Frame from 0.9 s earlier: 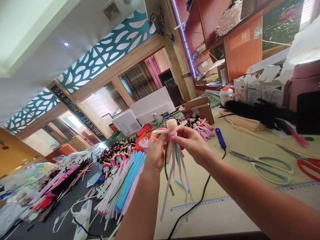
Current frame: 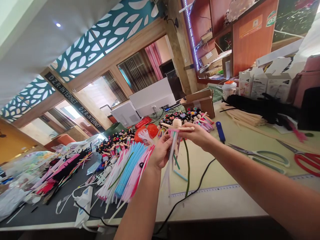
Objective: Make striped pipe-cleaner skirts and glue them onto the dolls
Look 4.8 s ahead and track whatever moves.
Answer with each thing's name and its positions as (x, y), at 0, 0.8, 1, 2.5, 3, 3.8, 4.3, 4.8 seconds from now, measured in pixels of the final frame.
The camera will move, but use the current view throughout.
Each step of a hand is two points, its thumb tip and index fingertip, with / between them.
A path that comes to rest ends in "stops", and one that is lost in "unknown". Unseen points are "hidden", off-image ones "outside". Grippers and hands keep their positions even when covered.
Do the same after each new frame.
bare cream pipe-cleaner doll: (175, 131) (174, 139) (177, 141) (177, 136) stops
striped pipe-cleaner skirt: (174, 137) (177, 144) (179, 146) (216, 142) (207, 147) (186, 176) (191, 189) (175, 166)
left hand: (176, 136)/(174, 137) (178, 148)/(179, 148) (178, 145)/(178, 148) (177, 137)/(178, 137) (177, 177)/(179, 179) (185, 177)/(183, 175) (194, 183)/(188, 183) (175, 164)/(170, 160)
right hand: (175, 134)/(180, 134) (178, 139)/(178, 140) (180, 141)/(179, 141) (221, 138)/(223, 141) (208, 143)/(213, 145) (180, 174)/(186, 167) (188, 176)/(182, 165) (219, 135)/(219, 130)

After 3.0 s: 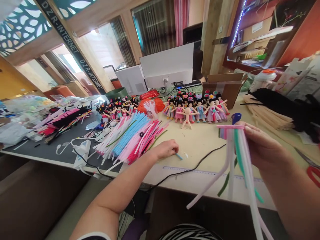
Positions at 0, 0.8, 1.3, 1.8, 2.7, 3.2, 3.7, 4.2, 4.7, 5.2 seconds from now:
striped pipe-cleaner skirt: (231, 133) (199, 156) (199, 169) (183, 143) (186, 135) (184, 130) (179, 126) (178, 125) (177, 125) (180, 127)
white-handled scissors: (266, 156) (266, 156) (266, 156) (266, 156) (271, 160) (219, 165) (195, 156) (190, 149) (191, 149) (193, 150)
short light-blue pipe-cleaner piece: (178, 156) hidden hidden hidden (156, 140) stops
left hand: (174, 154)/(176, 156) (197, 157)/(194, 154) (204, 164)/(198, 162) (186, 141)/(178, 136) (187, 134)/(183, 133) (188, 133)/(184, 132) (184, 127)/(181, 126) (183, 127)/(180, 123) (184, 126)/(180, 125) (186, 129)/(182, 128)
right hand: (240, 128)/(237, 132) (193, 152)/(200, 147) (200, 157)/(196, 144) (265, 121)/(262, 116) (276, 165)/(279, 168) (215, 167)/(211, 175) (188, 155)/(189, 164) (185, 147)/(187, 158) (182, 147)/(189, 157) (186, 147)/(190, 158)

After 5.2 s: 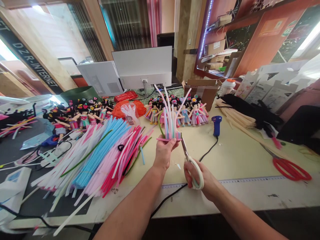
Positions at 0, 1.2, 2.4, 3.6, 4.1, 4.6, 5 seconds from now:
striped pipe-cleaner skirt: (170, 135) (157, 129) (177, 147) (177, 150) stops
white-handled scissors: (189, 162) (205, 161) (230, 157) (199, 160) (196, 160) (194, 160) (194, 159)
left hand: (178, 138)/(172, 136) (162, 130)/(156, 127) (183, 146)/(188, 143) (186, 144)/(184, 148) (187, 143)/(183, 147) (184, 144)/(183, 147) (183, 144)/(182, 147)
right hand: (182, 160)/(186, 172) (204, 162)/(196, 172) (222, 159)/(230, 165) (195, 165)/(207, 173) (190, 164)/(203, 168) stops

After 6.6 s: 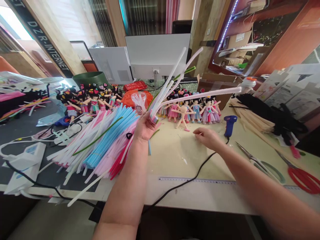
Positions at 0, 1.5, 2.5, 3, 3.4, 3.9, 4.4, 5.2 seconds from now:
striped pipe-cleaner skirt: (153, 116) (149, 116) (151, 118) (163, 126) (169, 129) (180, 139) (178, 135) (178, 143)
left hand: (150, 111)/(149, 111) (145, 111)/(145, 107) (149, 113)/(147, 113) (162, 118)/(157, 119) (172, 120)/(167, 123) (188, 135)/(181, 136) (181, 130)/(176, 130) (182, 143)/(179, 142)
right hand: (197, 135)/(195, 136) (190, 160)/(184, 159) (170, 119)/(171, 118) unknown

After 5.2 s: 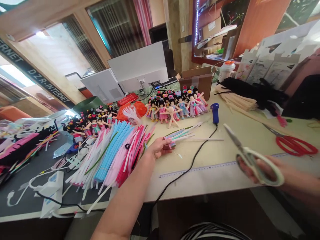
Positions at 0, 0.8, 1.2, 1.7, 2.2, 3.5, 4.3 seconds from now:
striped pipe-cleaner skirt: (171, 141) (177, 143) (178, 144) stops
left hand: (174, 141)/(171, 140) (181, 144)/(177, 140) (184, 145)/(178, 142) stops

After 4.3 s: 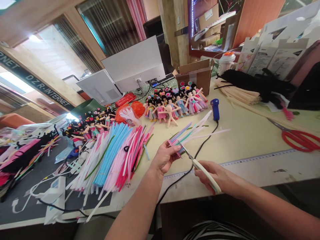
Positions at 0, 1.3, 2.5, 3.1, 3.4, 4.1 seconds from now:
striped pipe-cleaner skirt: (177, 147) (180, 149) (181, 149) (180, 151) (181, 152) (184, 152)
left hand: (184, 147)/(177, 142) (183, 144)/(179, 146) (182, 145)/(178, 147) (178, 142)/(174, 146) (180, 143)/(174, 147) (183, 143)/(176, 148)

